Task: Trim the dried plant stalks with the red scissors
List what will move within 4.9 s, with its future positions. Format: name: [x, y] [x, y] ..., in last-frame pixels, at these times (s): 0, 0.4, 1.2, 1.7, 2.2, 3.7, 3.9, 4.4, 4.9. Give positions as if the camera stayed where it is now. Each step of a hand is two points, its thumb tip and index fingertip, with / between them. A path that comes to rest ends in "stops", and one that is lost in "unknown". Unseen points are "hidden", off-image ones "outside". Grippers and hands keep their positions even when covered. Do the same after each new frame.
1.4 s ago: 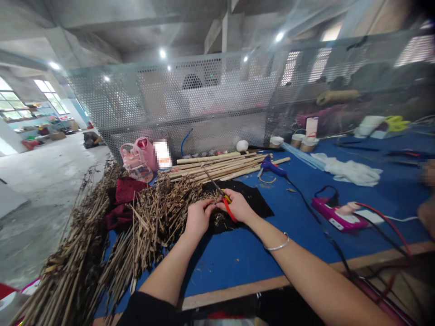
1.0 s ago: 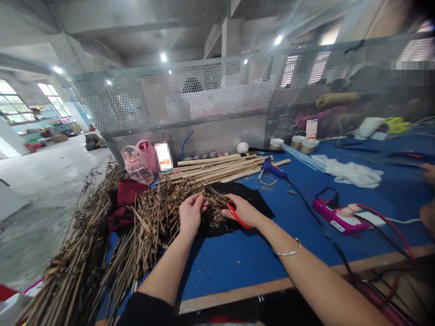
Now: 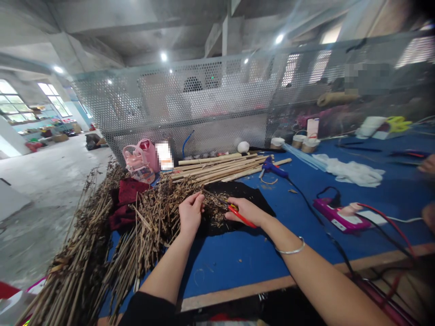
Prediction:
left hand: [202, 194]/[202, 192] [203, 194]/[203, 192] [208, 197]/[209, 197] [209, 202]/[210, 202] [208, 204]/[210, 204] [201, 206]/[202, 202] [198, 201]/[202, 199] [205, 200]/[205, 194] [203, 196]/[200, 193]
right hand: [224, 216]/[230, 212] [223, 218]/[224, 209] [226, 214]/[233, 212] [230, 217]/[240, 214] [229, 207]/[238, 208] [229, 206]/[237, 206] [229, 207]/[237, 206] [228, 205]/[237, 206] [228, 212]/[232, 206]

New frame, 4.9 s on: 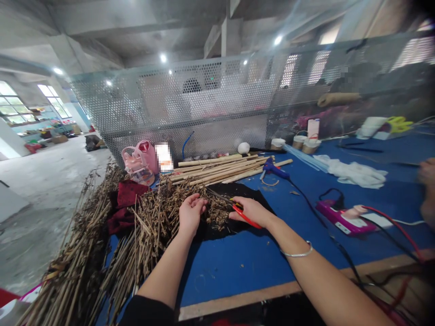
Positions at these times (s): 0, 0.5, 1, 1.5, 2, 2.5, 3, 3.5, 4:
red-handled scissors: [235, 207] [235, 211] [239, 205] [243, 223] [237, 228] [237, 228] [240, 229] stops
short dried plant sprig: [206, 201] [207, 203] [206, 200] [210, 201] [212, 208] [212, 209] [211, 210] [211, 208] [214, 212]
left hand: [204, 199]/[200, 195] [208, 200]/[200, 197] [205, 197]/[199, 195] [211, 200]/[205, 199] [214, 204]/[211, 203] [214, 207]/[209, 205] [216, 207]/[209, 207] [215, 205]/[208, 205] [219, 209]/[212, 208]
right hand: [230, 215]/[233, 208] [229, 218]/[237, 213] [230, 212]/[240, 211] [236, 210]/[245, 236] [230, 216]/[242, 238] [229, 221]/[242, 241] unknown

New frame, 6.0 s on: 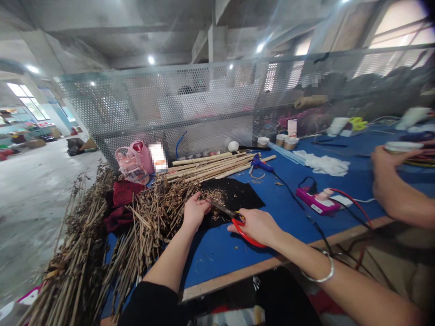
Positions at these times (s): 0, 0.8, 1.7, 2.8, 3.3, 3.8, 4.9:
red-handled scissors: [236, 219] [235, 220] [225, 185] [223, 190] [222, 189] [228, 181] [222, 185]
left hand: [213, 202]/[199, 192] [211, 206]/[199, 194] [203, 201]/[206, 198] [178, 198]/[183, 193] [191, 203]/[185, 206] [196, 197]/[197, 198] [220, 205]/[222, 207]
right hand: [229, 225]/[244, 223] [229, 225]/[242, 225] [219, 187]/[227, 194] [216, 190]/[223, 197] [216, 190]/[224, 197] [219, 184]/[225, 189] [212, 190]/[217, 196]

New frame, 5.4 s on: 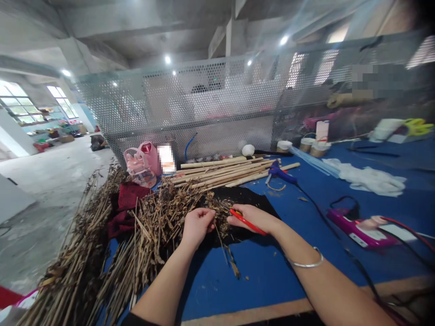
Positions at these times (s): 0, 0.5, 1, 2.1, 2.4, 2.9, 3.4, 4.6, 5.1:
long dried stalk with leaves: [224, 246] [220, 252] [219, 248] [216, 249] [216, 248] [218, 241] stops
left hand: [216, 210]/[215, 214] [214, 221]/[214, 228] [215, 215]/[215, 220] [212, 214]/[213, 220] [213, 214]/[213, 220] [218, 219]/[213, 230] [217, 221]/[213, 232] [217, 217]/[216, 223] [220, 220]/[218, 226]
right hand: [227, 222]/[235, 221] [230, 227]/[248, 230] [230, 228]/[240, 223] [231, 227]/[246, 228] [231, 226]/[248, 229] [228, 220]/[246, 225] [225, 222]/[239, 223] [225, 224]/[236, 216] [224, 225]/[236, 220]

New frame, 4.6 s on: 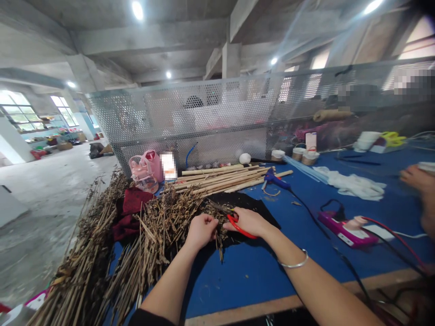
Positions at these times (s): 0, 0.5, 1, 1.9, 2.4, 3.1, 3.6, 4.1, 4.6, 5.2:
long dried stalk with leaves: [219, 240] [221, 242] [221, 239] [220, 239] [219, 236] [217, 227] stops
left hand: [218, 220]/[217, 226] [220, 222]/[218, 229] [219, 221]/[218, 226] [218, 220]/[217, 226] [216, 217]/[216, 222] [219, 216]/[217, 219] [219, 216]/[216, 218] [216, 215]/[214, 218] stops
right hand: [225, 226]/[235, 220] [224, 227]/[235, 223] [224, 228]/[233, 220] [223, 229]/[232, 222] [221, 231]/[229, 222] [216, 228]/[226, 220] [218, 230]/[226, 219] stops

